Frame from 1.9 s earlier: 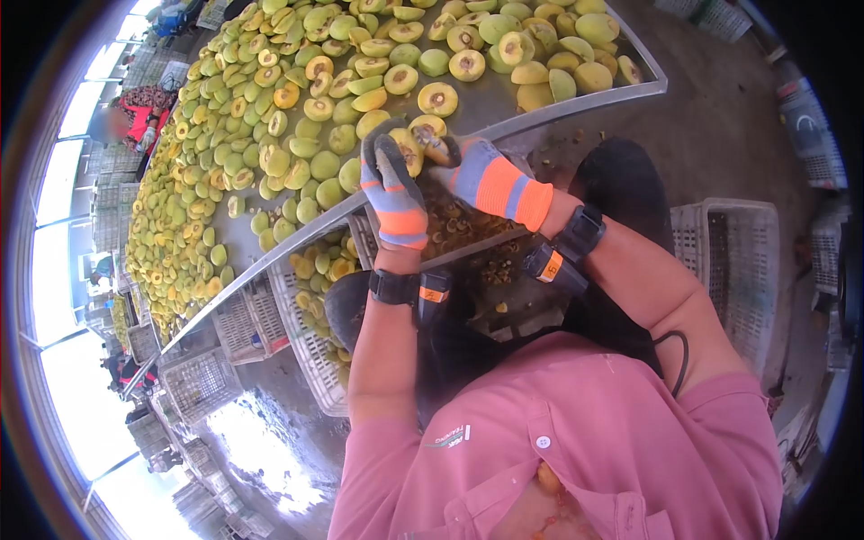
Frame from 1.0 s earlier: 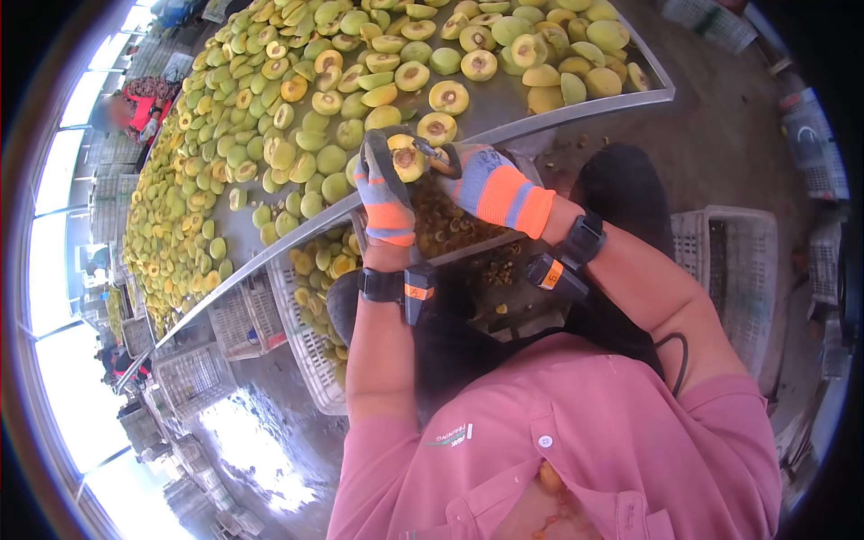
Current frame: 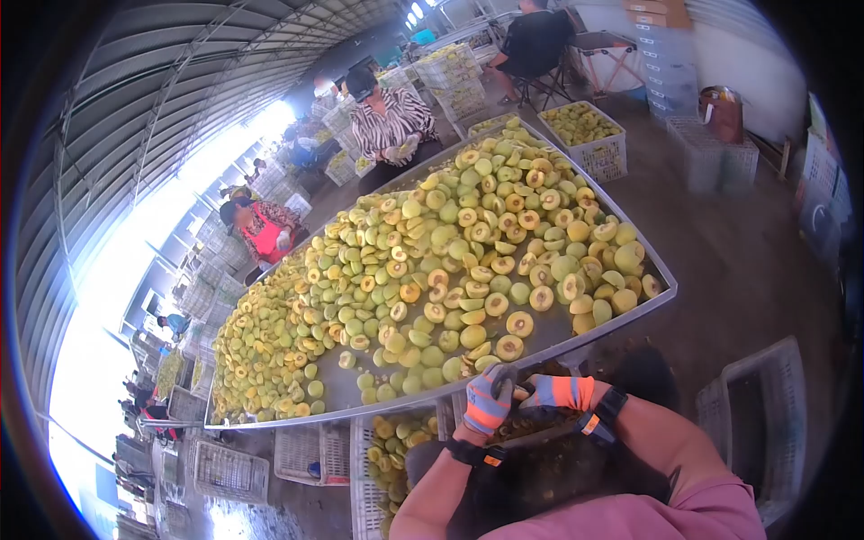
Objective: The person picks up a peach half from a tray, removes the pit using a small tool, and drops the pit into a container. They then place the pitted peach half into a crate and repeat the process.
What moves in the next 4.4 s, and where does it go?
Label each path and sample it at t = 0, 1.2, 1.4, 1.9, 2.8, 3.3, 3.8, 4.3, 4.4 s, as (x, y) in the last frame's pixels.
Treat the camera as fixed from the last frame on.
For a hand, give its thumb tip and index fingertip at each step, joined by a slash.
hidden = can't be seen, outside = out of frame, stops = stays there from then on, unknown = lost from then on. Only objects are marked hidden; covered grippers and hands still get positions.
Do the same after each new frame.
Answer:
small pitting tool with metal loop: (520, 391) (511, 397) (519, 391) (510, 401) (511, 399) (496, 379) (512, 364) (514, 374) (515, 373)
yellow peach half: hidden (424, 413) (393, 444) hidden hidden hidden hidden hidden hidden
yellow peach half: hidden hidden hidden hidden hidden (438, 362) (485, 361) hidden hidden
left hand: (508, 381)/(513, 373) (412, 398)/(416, 393) (383, 430)/(387, 429) (390, 418)/(388, 414) (405, 342)/(389, 331) (446, 365)/(434, 346) (486, 364)/(480, 347) (409, 352)/(404, 346) (382, 356)/(372, 350)
right hand: (524, 411)/(524, 407) (516, 414)/(522, 407) (516, 404)/(524, 399) (514, 416)/(516, 405) (513, 409)/(516, 395) (493, 395)/(490, 388) (513, 382)/(515, 371) stops

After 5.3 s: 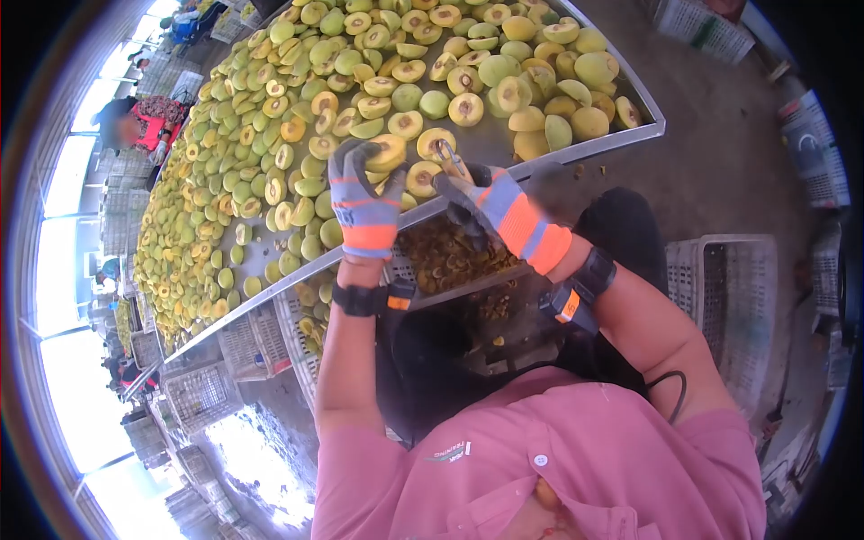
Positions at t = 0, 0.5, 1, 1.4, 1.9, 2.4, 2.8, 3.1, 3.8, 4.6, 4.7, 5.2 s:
small pitting tool with metal loop: (454, 165) (437, 182) (426, 204) (424, 206) (436, 222) (440, 215) (440, 229) (439, 231) (440, 244) (445, 250) (443, 254) (433, 238)
yellow-green peach half: (386, 151) (403, 201) (406, 211) (404, 214) (415, 228) (392, 207) (404, 211) (416, 234) (413, 222) (422, 224) (425, 222) (403, 217)
left hand: (403, 170)/(378, 148) (374, 205)/(385, 179) (379, 195)/(400, 183) (373, 186)/(397, 180) (407, 201)/(410, 189) (406, 199)/(411, 188) (412, 203)/(415, 197) (418, 203)/(426, 198) (426, 213)/(422, 213) (432, 218)/(427, 216) (438, 220)/(433, 218) (419, 212)/(402, 202)
right hand: (443, 184)/(439, 192) (423, 204)/(431, 220) (428, 235)/(450, 222) (429, 237)/(451, 228) (443, 241)/(451, 228) (430, 238)/(426, 230) (437, 250)/(430, 236) (443, 264)/(434, 253) (436, 273)/(434, 250) (444, 273)/(440, 260) (443, 276)/(441, 263) (427, 268)/(420, 252)

